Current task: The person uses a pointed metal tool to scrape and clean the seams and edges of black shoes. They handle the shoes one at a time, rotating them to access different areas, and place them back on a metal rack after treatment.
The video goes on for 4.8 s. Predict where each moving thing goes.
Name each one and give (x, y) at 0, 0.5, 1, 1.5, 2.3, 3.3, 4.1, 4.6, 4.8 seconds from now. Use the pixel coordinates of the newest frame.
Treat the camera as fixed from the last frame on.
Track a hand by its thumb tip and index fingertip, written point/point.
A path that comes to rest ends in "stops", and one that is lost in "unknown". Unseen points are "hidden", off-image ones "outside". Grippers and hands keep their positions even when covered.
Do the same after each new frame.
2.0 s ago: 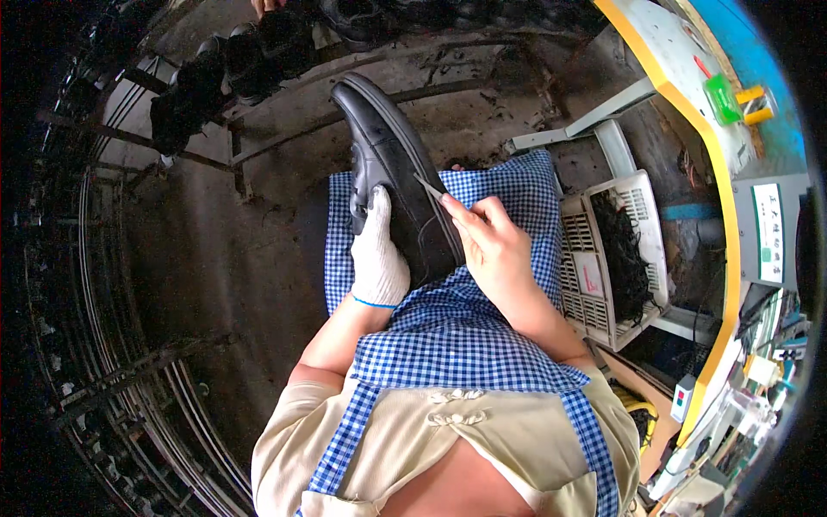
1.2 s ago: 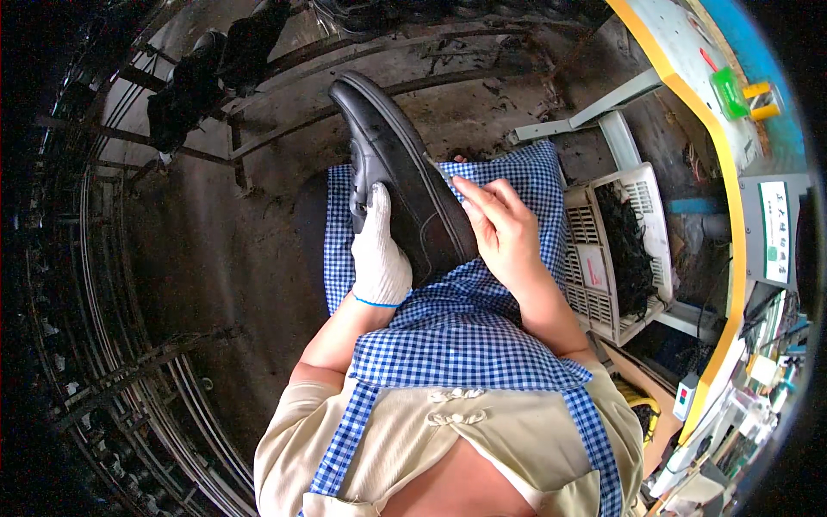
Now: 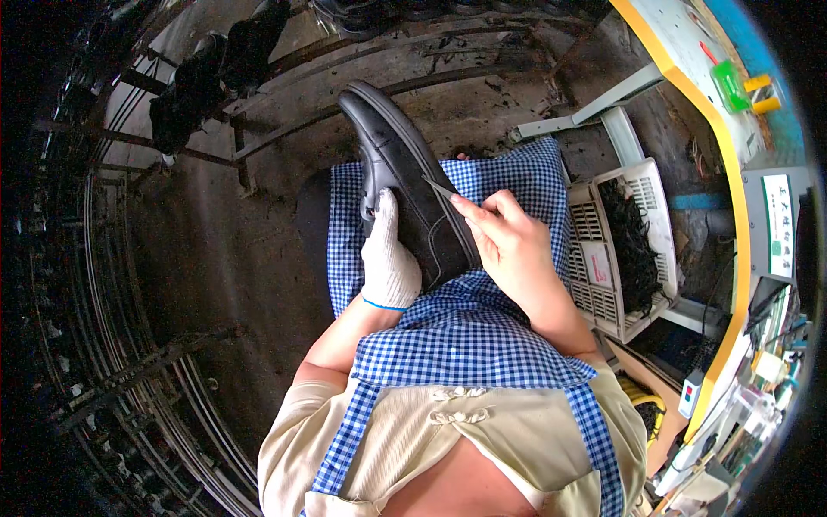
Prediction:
pointed metal knife with yellow handle: (446, 193) (436, 180) (434, 198) (427, 195) (474, 206) hidden hidden (297, 87) (297, 94)
black leather shoe: (406, 181) (401, 182) (415, 176) (414, 166) (412, 181) (423, 95) outside stops
black leather shoe: hidden hidden hidden hidden hidden hidden (93, 49) (108, 35) (101, 47)
left hand: (383, 195)/(421, 182) (393, 199)/(424, 180) (401, 205)/(417, 191) (418, 211)/(414, 191) (379, 190)/(417, 177) (440, 270)/(389, 192) (180, 6)/(139, 26) unknown
right hand: (471, 225)/(458, 198) (461, 218)/(446, 185) (455, 203)/(450, 182) (451, 202)/(460, 184) (464, 232)/(465, 189) (460, 154)/(414, 152) outside/(197, 4) (286, 109)/(279, 127) (284, 119)/(276, 131)

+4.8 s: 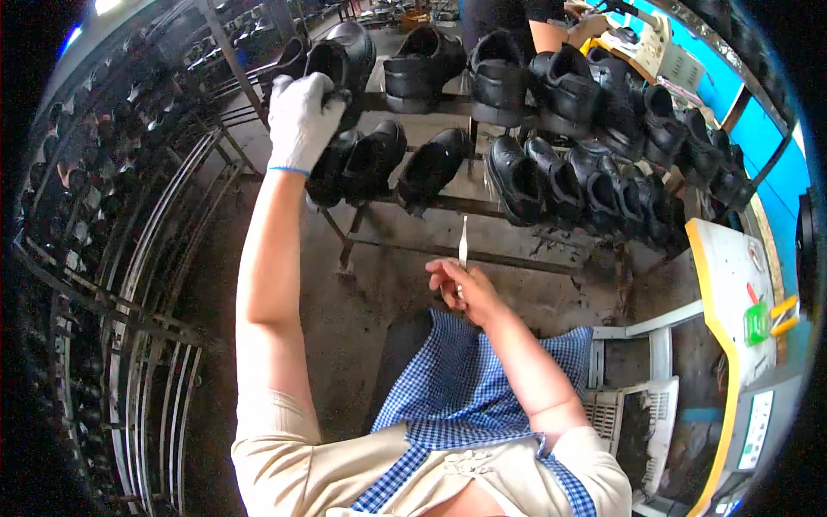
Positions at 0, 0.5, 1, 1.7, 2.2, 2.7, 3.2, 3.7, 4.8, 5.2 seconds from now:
pointed metal knife with yellow handle: (463, 251) (481, 276) hidden hidden hidden (495, 380) (510, 372) (523, 367) (491, 354) (480, 349)
black leather shoe: (340, 70) (436, 274) (463, 284) (463, 320) (443, 330) (455, 386) (464, 390) (432, 321) (394, 253) (328, 73)
left hand: (336, 98)/(328, 87) (396, 270)/(396, 257) (482, 379)/(495, 360) (419, 303)/(400, 267) (439, 322)/(420, 266) (476, 379)/(487, 327) (485, 383)/(499, 335) (388, 261)/(401, 244) (398, 310)/(409, 291) (313, 83)/(326, 81)
right hand: (445, 264)/(430, 266) (448, 292)/(464, 252) (528, 324)/(519, 300) (543, 335)/(500, 326) (515, 330)/(514, 324) (521, 363)/(523, 358) (529, 369)/(533, 356) (501, 375)/(513, 336) (431, 342)/(448, 296) (456, 359)/(462, 328)

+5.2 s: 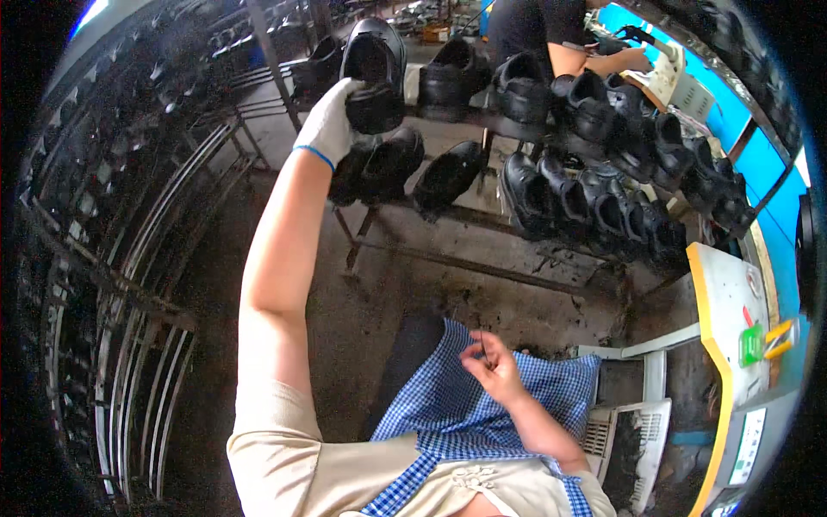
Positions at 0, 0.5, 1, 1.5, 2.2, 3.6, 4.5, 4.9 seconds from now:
pointed metal knife with yellow handle: (487, 355) (505, 345) (495, 338) (535, 321) hidden (540, 331) (550, 349) (546, 341)
black leather shoe: (373, 75) (404, 69) (404, 69) (404, 69) (404, 69) hidden hidden hidden
black leather shoe: (317, 71) (343, 62) (328, 149) (501, 321) (515, 341) (487, 323) (520, 330) (522, 330)
left hand: (356, 83)/(368, 83) (328, 48)/(316, 35) (306, 181)/(293, 145) (457, 305)/(484, 304) (516, 367)/(526, 340) (508, 360)/(514, 346) (502, 331)/(507, 311) (502, 331)/(506, 313)
right hand: (463, 364)/(472, 334) (486, 357)/(489, 343) (482, 343)/(471, 342) (509, 334)/(524, 303) (521, 361)/(551, 320) (535, 339)/(549, 345) (558, 371)/(561, 349) (562, 374)/(557, 349)

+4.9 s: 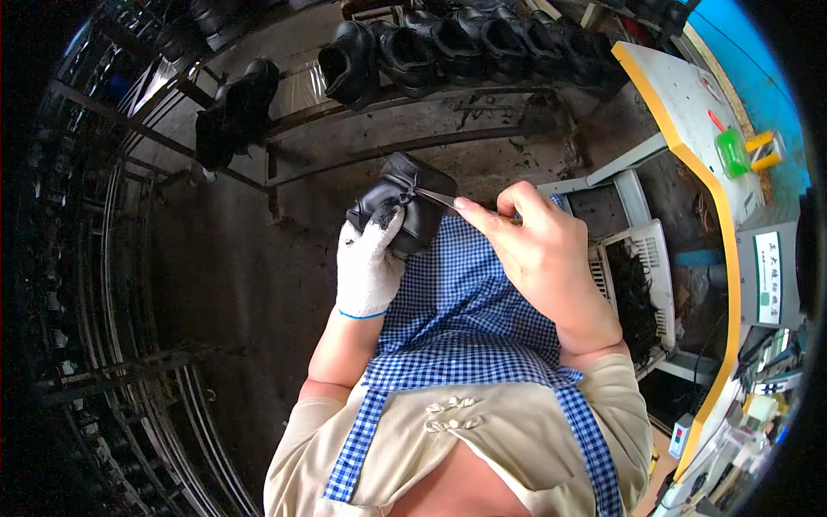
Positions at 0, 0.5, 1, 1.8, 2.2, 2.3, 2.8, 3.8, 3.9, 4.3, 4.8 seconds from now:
pointed metal knife with yellow handle: (447, 200) (455, 197) (468, 202) (464, 197) (461, 196) (457, 192) (495, 213) (600, 182) (591, 177) (469, 194) (469, 192)
black leather shoe: (403, 200) (410, 201) (409, 197) (409, 197) (411, 198) (411, 198) (412, 204) (402, 186) (414, 186) (406, 191) (404, 190)
left hand: (392, 211)/(393, 188) (406, 216)/(408, 192) (412, 210)/(415, 189) (409, 209)/(413, 190) (415, 209)/(418, 191) (424, 216)/(427, 197) (430, 221)/(428, 197) (392, 196)/(391, 176) (405, 198)/(405, 178) (415, 209)/(415, 185) (420, 208)/(414, 185)
right hand: (493, 233)/(464, 206) (496, 229)/(467, 203) (509, 232)/(484, 208) (499, 228)/(481, 205) (495, 225)/(476, 202) (488, 220)/(470, 197) (501, 236)/(509, 210) (590, 186)/(608, 175) (584, 186)/(596, 166) (501, 217)/(485, 197) (501, 216)/(486, 195)

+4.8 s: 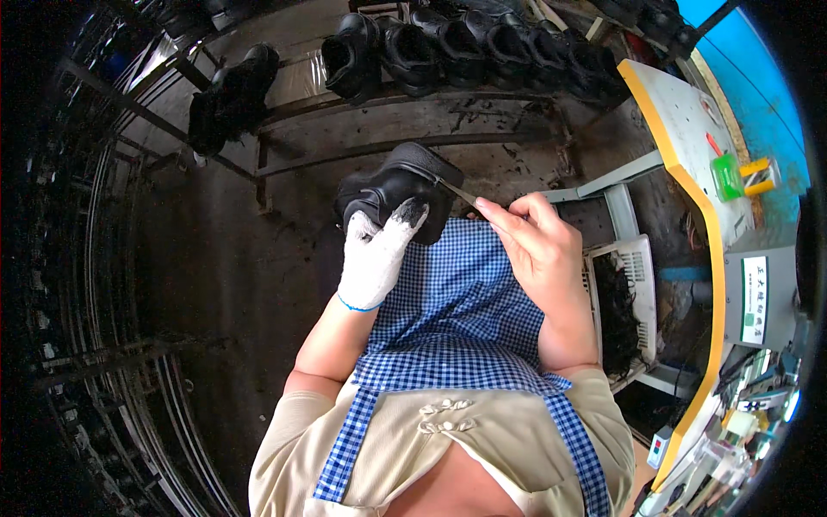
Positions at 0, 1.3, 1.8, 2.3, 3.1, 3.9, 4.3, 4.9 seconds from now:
pointed metal knife with yellow handle: (468, 198) (450, 210) (494, 177) (450, 192) (457, 136) (499, 162) hidden hidden
black leather shoe: (402, 191) (403, 197) (419, 187) (378, 176) (400, 205) (455, 219) (480, 174) (440, 193)
left hand: (417, 211)/(412, 186) (438, 230)/(443, 210) (405, 199)/(407, 176) (417, 205)/(409, 178) (442, 234)/(436, 201) (402, 198)/(422, 177) (371, 210)/(381, 191) (442, 257)/(436, 208)
right hand: (497, 224)/(485, 202) (471, 213)/(471, 199) (491, 205)/(494, 195) (470, 226)/(458, 198) (467, 179)/(466, 144) (465, 250)/(487, 159) (561, 155)/(543, 156) (446, 215)/(463, 137)

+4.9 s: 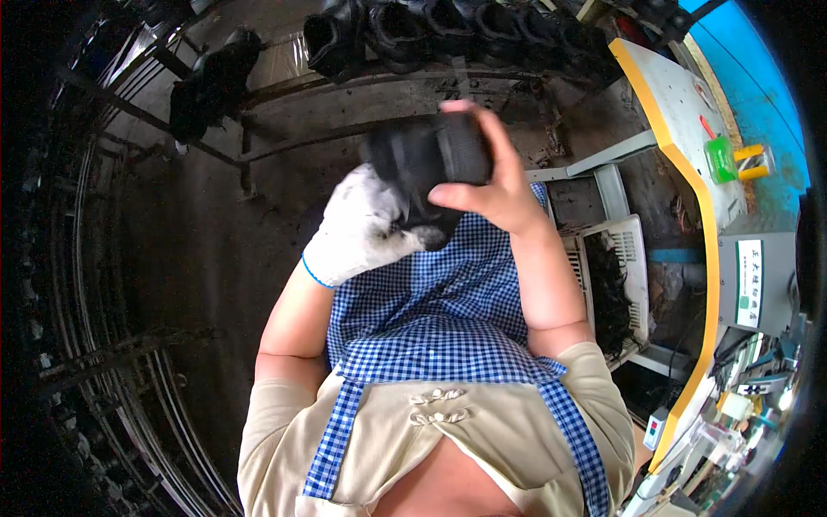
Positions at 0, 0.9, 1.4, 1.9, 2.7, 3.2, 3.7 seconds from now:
pointed metal knife with yellow handle: hidden (473, 200) (455, 202) (454, 199) (454, 196) (440, 239) (428, 238)
black leather shoe: (426, 168) (414, 210) (404, 211) (401, 211) (399, 209) (385, 203) (385, 201)
left hand: (430, 235)/(423, 183) (384, 202)/(400, 190) (378, 202)/(402, 194) (378, 210)/(395, 198) (378, 211)/(395, 199) (394, 270)/(396, 223) (400, 261)/(411, 211)
right hand: (433, 190)/(449, 110) (501, 226)/(491, 199) (496, 230)/(470, 210) (489, 224)/(469, 204) (480, 222)/(467, 199) (473, 222)/(464, 211) (462, 224)/(468, 212)

